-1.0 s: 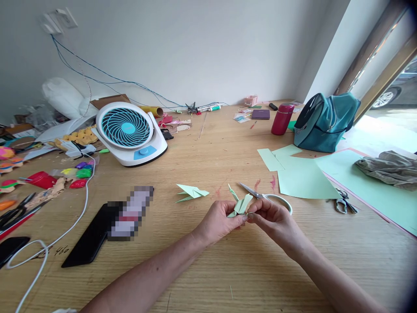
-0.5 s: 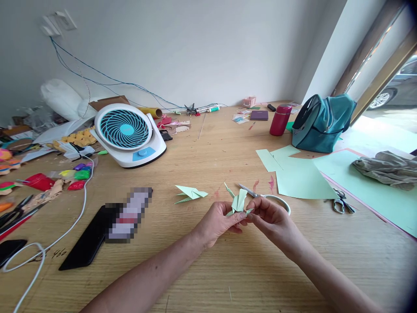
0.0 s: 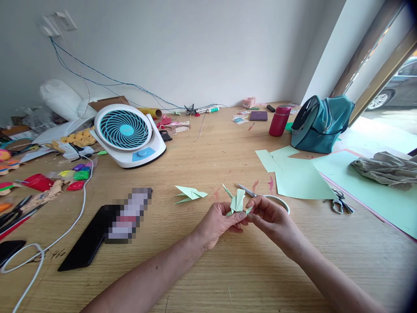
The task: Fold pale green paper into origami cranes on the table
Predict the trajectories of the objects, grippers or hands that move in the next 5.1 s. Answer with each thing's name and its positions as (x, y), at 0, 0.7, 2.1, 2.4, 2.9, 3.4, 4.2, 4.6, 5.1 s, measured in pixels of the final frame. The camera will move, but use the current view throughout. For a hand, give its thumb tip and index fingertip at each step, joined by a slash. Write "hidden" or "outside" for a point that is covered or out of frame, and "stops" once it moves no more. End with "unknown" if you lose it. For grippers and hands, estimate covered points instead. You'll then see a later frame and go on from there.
right hand: (245, 212)/(248, 211) (247, 210)/(246, 211) (248, 214)/(250, 217) stops

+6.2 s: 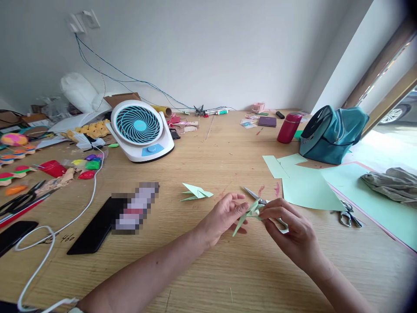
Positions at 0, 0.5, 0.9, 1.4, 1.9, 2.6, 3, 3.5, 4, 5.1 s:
pale green origami figure: (250, 212) (257, 222) (258, 226) (255, 225) (257, 230) (256, 230) (255, 224) (252, 235) (251, 243) (255, 212)
left hand: (251, 203)/(249, 199) (258, 216)/(255, 219) (261, 219)/(258, 220) (258, 220)/(259, 221) (262, 225)/(261, 223) (252, 222)/(254, 226) (251, 220)/(250, 224) (252, 212)/(246, 221) (254, 219)/(256, 216) (254, 212)/(249, 210)
right hand: (267, 219)/(261, 221) (265, 217)/(263, 221) (265, 219)/(263, 223) (264, 219)/(262, 223) (265, 220)/(261, 223) (262, 223)/(256, 224) (267, 217)/(262, 218) (254, 221)/(251, 217) (249, 232)/(247, 234) (260, 212)/(260, 199)

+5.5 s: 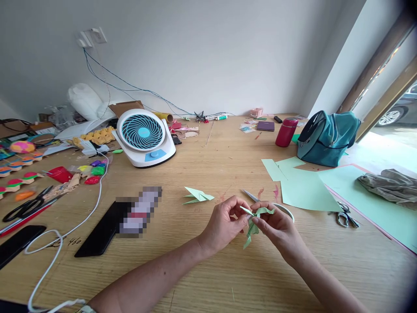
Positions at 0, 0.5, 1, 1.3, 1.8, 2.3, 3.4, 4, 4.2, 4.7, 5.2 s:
pale green origami figure: (254, 218) (255, 218) (260, 224) (259, 226) (244, 221) (246, 218) (247, 218) (245, 219) (246, 219) (246, 220) (244, 224)
left hand: (253, 215)/(249, 214) (255, 213)/(253, 216) (260, 224)/(252, 221) (262, 228)/(263, 225) (251, 212)/(245, 214) (256, 217)/(253, 211) (252, 210)/(248, 211) (252, 213)/(238, 214) (253, 212)/(246, 211) (254, 213)/(257, 212) (255, 214)/(255, 215)
right hand: (252, 222)/(254, 211) (257, 214)/(258, 202) (258, 219)/(260, 204) (258, 221)/(258, 194) (260, 218)/(259, 206) (264, 218)/(254, 212) (265, 216)/(258, 215) (260, 215)/(256, 217) (260, 214)/(256, 217) (261, 216)/(254, 215) (261, 218)/(253, 216)

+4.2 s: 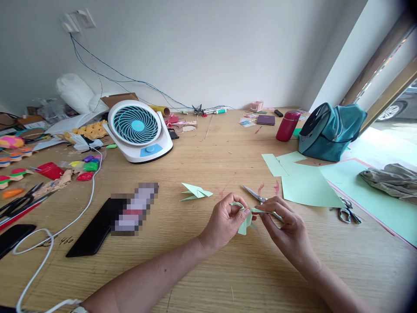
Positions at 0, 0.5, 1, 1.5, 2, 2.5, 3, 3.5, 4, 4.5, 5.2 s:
left hand: (254, 209)/(246, 209) (255, 211)/(258, 209) (256, 212)/(256, 212) (261, 217)/(259, 212) (261, 217)/(259, 215) (261, 216)/(257, 215) (256, 216)/(255, 214) (257, 222)/(257, 220) (257, 220)/(254, 221) (259, 216)/(251, 217) (259, 217)/(254, 218)
right hand: (262, 211)/(257, 214) (262, 213)/(255, 212) (262, 215)/(254, 213) (264, 218)/(258, 216) (265, 218)/(257, 218) (264, 219)/(255, 218) (258, 214)/(259, 216) stops

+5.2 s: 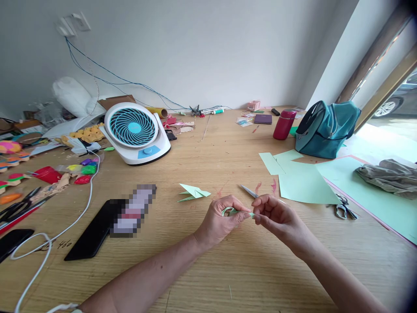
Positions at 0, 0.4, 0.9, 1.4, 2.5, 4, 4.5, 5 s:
pale green origami figure: (238, 213) (237, 213) (237, 213) (236, 214) (235, 214) (246, 207) (245, 205) (252, 207)
left hand: (255, 215)/(250, 217) (254, 215)/(251, 215) (250, 215)/(249, 217) (249, 212)/(247, 216) (251, 214)/(247, 217) (247, 208)/(244, 196) (246, 204)/(239, 198) (249, 214)/(246, 212)
right hand: (254, 214)/(254, 209) (256, 212)/(254, 206) (256, 212)/(256, 207) (253, 216)/(253, 212) (254, 216)/(254, 221) (261, 208)/(263, 215) (267, 200)/(259, 196) (255, 207)/(254, 215)

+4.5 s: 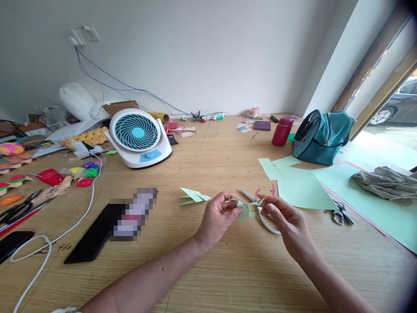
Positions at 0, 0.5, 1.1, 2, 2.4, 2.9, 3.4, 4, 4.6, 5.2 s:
pale green origami figure: (245, 210) (251, 212) (258, 230) (237, 215) (235, 216) (235, 218) (239, 216) (242, 215) (244, 218) (242, 219)
left hand: (245, 209)/(239, 202) (249, 218)/(245, 216) (260, 230)/(253, 226) (247, 213)/(247, 216) (248, 216)/(247, 211) (244, 216)/(242, 218) (246, 215)/(243, 213) (245, 216)/(244, 214) (252, 220)/(250, 216) (250, 215)/(247, 218)
right hand: (266, 205)/(258, 201) (254, 212)/(253, 219) (253, 226)/(245, 233) (255, 218)/(256, 217) (261, 221)/(260, 225) (260, 223)/(259, 227) (252, 222)/(253, 215) (256, 217)/(252, 218) stops

